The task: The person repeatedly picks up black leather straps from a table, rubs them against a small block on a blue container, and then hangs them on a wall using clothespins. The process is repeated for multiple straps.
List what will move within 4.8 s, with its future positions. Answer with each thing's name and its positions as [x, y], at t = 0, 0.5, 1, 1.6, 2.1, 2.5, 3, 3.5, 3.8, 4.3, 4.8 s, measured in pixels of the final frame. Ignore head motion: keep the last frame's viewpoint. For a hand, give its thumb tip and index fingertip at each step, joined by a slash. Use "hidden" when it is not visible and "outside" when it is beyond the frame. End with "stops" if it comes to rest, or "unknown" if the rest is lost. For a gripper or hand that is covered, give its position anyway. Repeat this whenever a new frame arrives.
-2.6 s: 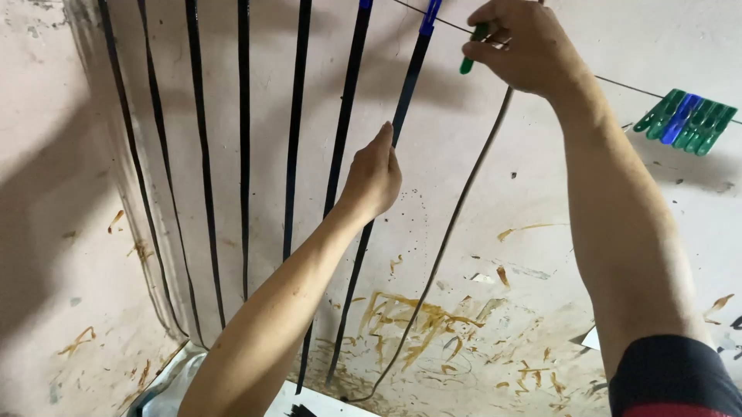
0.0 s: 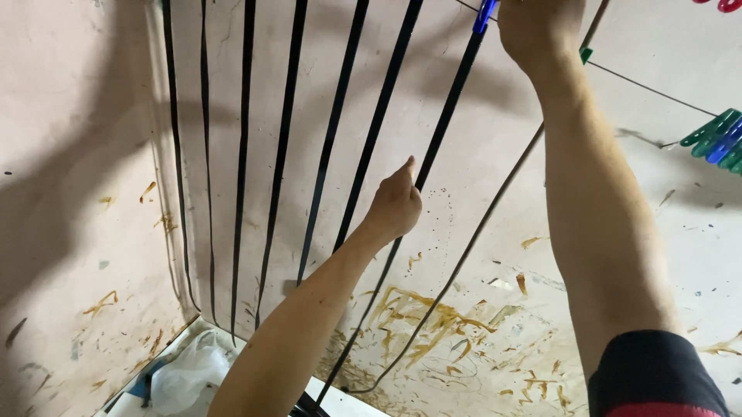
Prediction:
black leather strap: [417, 188] [411, 180] [404, 176] [392, 183] [396, 200] [337, 339] stops
left hand: [408, 191]/[411, 161] [405, 192]/[407, 162] [400, 195]/[400, 166] [392, 212]/[392, 185] [393, 349]/[398, 339] outside outside outside outside outside outside

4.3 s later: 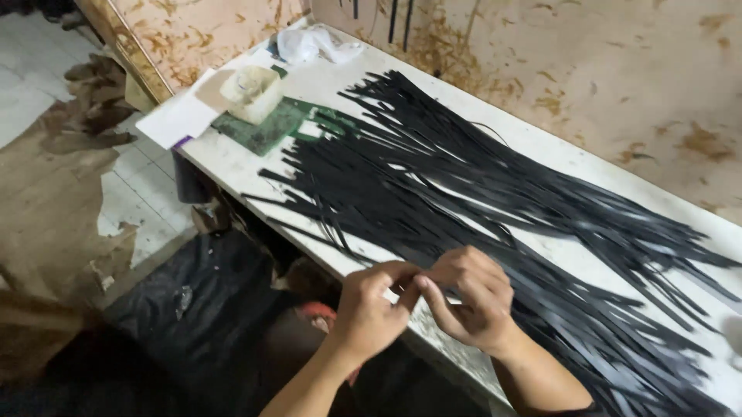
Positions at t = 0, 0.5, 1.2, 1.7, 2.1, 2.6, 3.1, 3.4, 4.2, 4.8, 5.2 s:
black leather strap: hidden hidden hidden hidden hidden hidden [670, 330] [734, 362] outside outside outside
left hand: [423, 279]/[421, 277] outside outside outside [567, 371]/[560, 379] [571, 319]/[580, 313] [667, 335]/[673, 316] [724, 360]/[725, 356] outside outside outside
right hand: [419, 280]/[429, 284] outside outside outside [564, 334]/[567, 334] [499, 331]/[501, 326] [679, 343]/[674, 338] outside outside outside outside

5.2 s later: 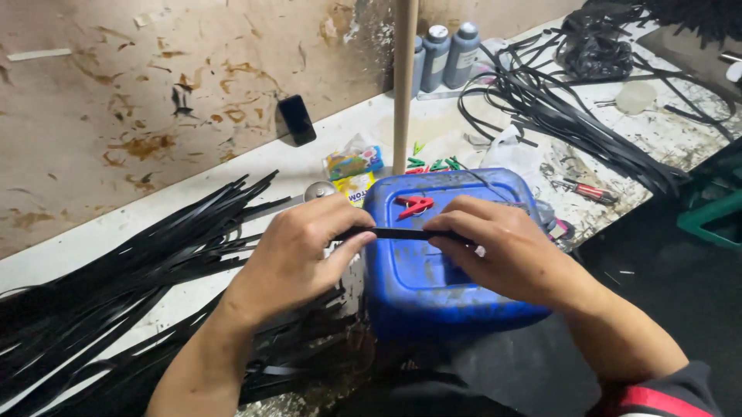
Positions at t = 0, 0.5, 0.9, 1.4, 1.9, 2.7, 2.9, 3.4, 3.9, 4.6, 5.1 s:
black leather strap: [394, 233] [456, 217] [483, 221] [485, 220] [486, 221] [489, 226] [500, 226] [505, 228] [510, 226] [517, 228] [517, 228]
left hand: [373, 239]/[372, 227] [436, 221]/[435, 213] [468, 225]/[467, 220] [471, 224]/[473, 219] [472, 226]/[472, 222] [473, 231]/[471, 229] [485, 230]/[483, 230] [489, 234]/[488, 236] stops
right hand: [432, 241]/[423, 229] [501, 223]/[488, 217] [515, 224]/[508, 217] [511, 221]/[508, 223] [512, 223]/[507, 219] [519, 227]/[511, 223] [528, 227]/[527, 230] [525, 226]/[521, 231] [529, 225]/[525, 230] [555, 226]/[550, 231] [549, 227]/[547, 229]

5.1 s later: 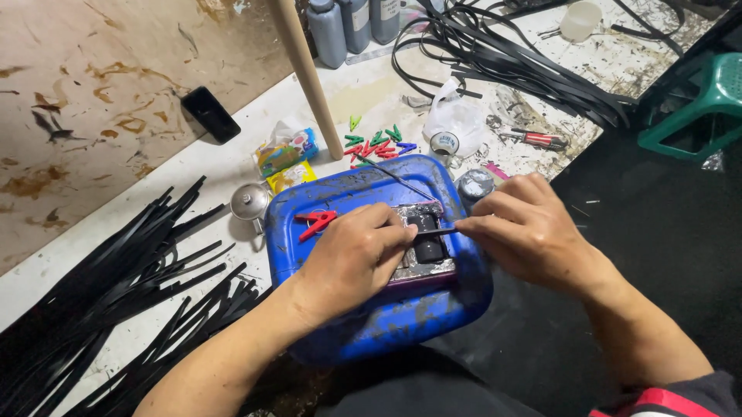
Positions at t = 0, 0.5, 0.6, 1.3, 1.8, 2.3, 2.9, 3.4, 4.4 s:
right hand: [466, 227]/[464, 229] [471, 226]/[473, 228] [471, 227]/[471, 230] [437, 233]/[440, 235] [438, 230]/[443, 234] [442, 232]/[446, 236] [477, 231]/[483, 236] [478, 235]/[483, 238] [466, 235]/[471, 233]

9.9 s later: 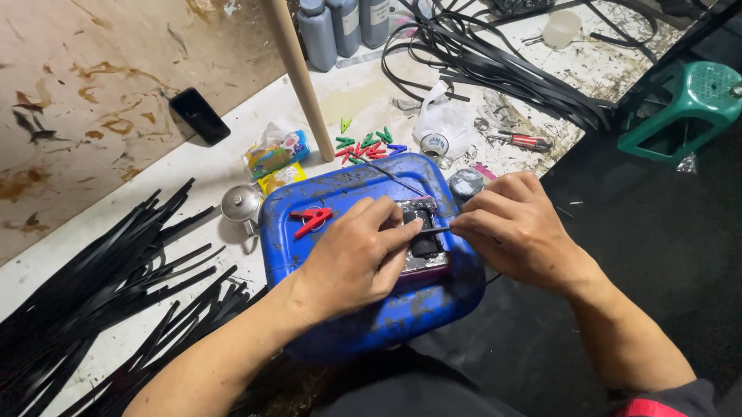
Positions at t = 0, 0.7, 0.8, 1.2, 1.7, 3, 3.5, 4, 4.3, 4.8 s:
black leather strap: [438, 229] [469, 227] [474, 228] [471, 255] outside outside outside outside outside outside
left hand: [403, 243]/[421, 230] [444, 280]/[452, 223] [444, 277]/[455, 215] [439, 288]/[428, 289] outside outside unknown
right hand: [452, 226]/[458, 227] [483, 226]/[484, 225] [486, 229]/[488, 228] [500, 257]/[501, 260] outside outside outside outside outside outside

